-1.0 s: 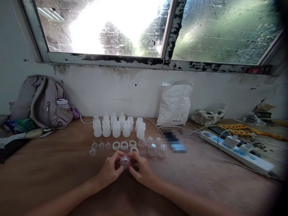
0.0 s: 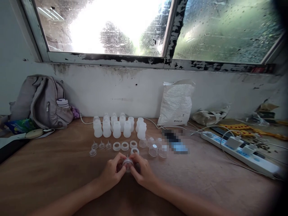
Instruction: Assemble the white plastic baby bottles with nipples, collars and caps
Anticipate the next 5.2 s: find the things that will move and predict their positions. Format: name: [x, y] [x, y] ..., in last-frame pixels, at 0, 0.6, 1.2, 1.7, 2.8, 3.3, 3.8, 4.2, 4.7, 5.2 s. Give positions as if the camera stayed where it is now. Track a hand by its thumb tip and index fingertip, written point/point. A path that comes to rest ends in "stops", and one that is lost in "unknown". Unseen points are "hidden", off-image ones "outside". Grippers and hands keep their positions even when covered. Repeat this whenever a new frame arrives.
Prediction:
white collar with clear nipple: [128, 163] [127, 165] [128, 165] [128, 165] [128, 168] [128, 165] [128, 164] [131, 167] [130, 167] [136, 162]
left hand: [126, 165]/[128, 163] [128, 165]/[127, 166] [127, 165]/[128, 165] [125, 168]/[127, 164] [125, 168]/[126, 167] [126, 166]/[126, 165] [126, 163]/[125, 162] [128, 165]/[129, 164] [128, 164]/[128, 164] [132, 168]/[134, 158]
right hand: [131, 165]/[130, 163] [130, 165]/[130, 165] [130, 166]/[130, 165] [131, 169]/[130, 165] [131, 169]/[129, 165] [131, 169]/[129, 164] [133, 158]/[132, 156] [135, 156]/[132, 164] [133, 162]/[132, 166] [138, 157]/[138, 158]

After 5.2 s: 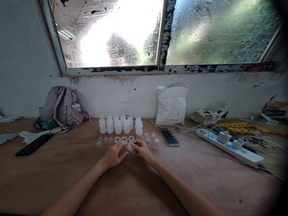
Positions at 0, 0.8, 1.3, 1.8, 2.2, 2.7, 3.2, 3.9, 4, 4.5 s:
white collar with clear nipple: [130, 148] [132, 145] [137, 138] [137, 140] stops
white plastic baby bottle: [118, 127] [117, 125] [131, 147] [136, 151] [135, 151] [135, 151] [133, 152] stops
left hand: [126, 151]/[128, 145] [119, 121]/[117, 121] [131, 142]/[132, 142] [135, 146]/[135, 141] [134, 145]/[137, 142] [136, 150]/[137, 141] [138, 154]/[138, 145] [132, 153]/[138, 149] [131, 152]/[139, 150] [135, 152]/[137, 150]
right hand: [131, 144]/[132, 145] [133, 141]/[135, 143] [140, 136]/[140, 137] [139, 135]/[137, 135] [138, 138]/[135, 136] [135, 142]/[134, 137] [133, 143]/[133, 134] [137, 141]/[131, 135] [137, 141]/[131, 135] [135, 139]/[131, 137]

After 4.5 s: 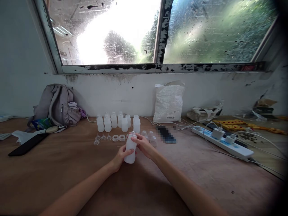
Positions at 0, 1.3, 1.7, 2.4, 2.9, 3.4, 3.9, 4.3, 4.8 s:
white collar with clear nipple: [133, 137] [132, 136] [135, 138] [134, 138] [134, 140] [135, 141] [123, 129] [121, 131] [133, 141]
white plastic baby bottle: [130, 151] [128, 150] [130, 151] [130, 151] [133, 155] [134, 157] [120, 137] [116, 136] [126, 144]
left hand: [133, 149]/[134, 147] [133, 149]/[134, 145] [132, 148]/[134, 149] [135, 151]/[134, 147] [140, 158]/[138, 154] [139, 160]/[139, 157] [126, 144]/[124, 139] [118, 140]/[116, 136] [125, 148]/[125, 140]
right hand: [133, 136]/[129, 135] [134, 138]/[133, 131] [135, 134]/[132, 132] [130, 139]/[132, 138] [128, 141]/[130, 141] [130, 141]/[130, 140] [118, 131]/[118, 130] [116, 131]/[118, 131] [130, 142]/[131, 137]

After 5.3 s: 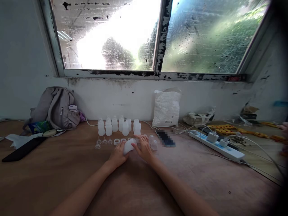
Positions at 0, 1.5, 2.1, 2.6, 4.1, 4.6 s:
white collar with clear nipple: [134, 142] [128, 135] [132, 138] [135, 139] [134, 139] [135, 146]
white plastic baby bottle: [128, 147] [125, 142] [127, 144] [129, 146] [127, 144] [125, 146]
clear dome cap: hidden [137, 138] [143, 132] [138, 135] [138, 136] [139, 146]
left hand: [128, 152]/[128, 141] [129, 147]/[126, 140] [130, 150]/[128, 141] [131, 152]/[129, 141] [130, 150]/[125, 141] [121, 139]/[121, 140]
right hand: [133, 143]/[134, 135] [138, 141]/[136, 136] [143, 131]/[144, 127] [137, 137]/[138, 132] [133, 143]/[138, 133] [137, 140]/[136, 144]

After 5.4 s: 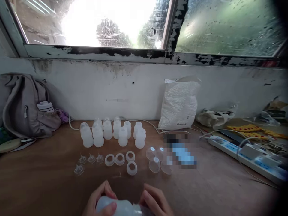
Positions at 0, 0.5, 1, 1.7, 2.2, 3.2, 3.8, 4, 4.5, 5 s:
white collar with clear nipple: [138, 211] [130, 189] [124, 173] [119, 165] [120, 163] [125, 198] outside [130, 214] outside outside
white plastic baby bottle: [115, 208] [112, 191] [110, 179] [108, 167] [111, 169] [109, 193] outside [110, 214] outside outside
clear dome cap: [147, 212] [136, 188] [128, 170] [124, 163] [123, 159] [132, 200] outside [137, 215] outside outside

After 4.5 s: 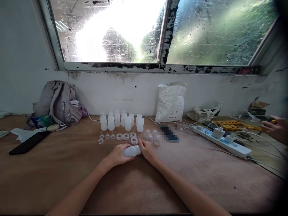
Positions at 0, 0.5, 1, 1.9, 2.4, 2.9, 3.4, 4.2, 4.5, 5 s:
white collar with clear nipple: [138, 149] [139, 149] [140, 147] [128, 120] [119, 114] [117, 116] stops
white plastic baby bottle: [130, 151] [131, 151] [131, 149] [125, 131] [119, 123] stops
clear dome cap: [139, 146] [141, 146] [143, 146] [129, 116] [120, 111] [117, 113] stops
clear silicone nipple: [100, 141] [100, 141] [100, 141] [100, 141] [100, 141] [100, 141] [100, 141] [105, 140] [121, 144] [127, 145]
left hand: [134, 157]/[133, 146] [133, 158]/[134, 146] [134, 155]/[133, 144] [119, 135]/[121, 132] [106, 127]/[106, 122] [105, 134]/[105, 133] [103, 138]/[101, 137] [109, 140]/[109, 139] [122, 145]/[122, 140] [128, 148]/[128, 138]
right hand: [139, 138]/[137, 146] [139, 140]/[140, 148] [140, 137]/[139, 143] [127, 132]/[129, 127] [116, 126]/[120, 120] [117, 128]/[120, 121] [118, 127]/[121, 121] [124, 136]/[123, 133] [133, 143]/[134, 139] [132, 142]/[132, 137]

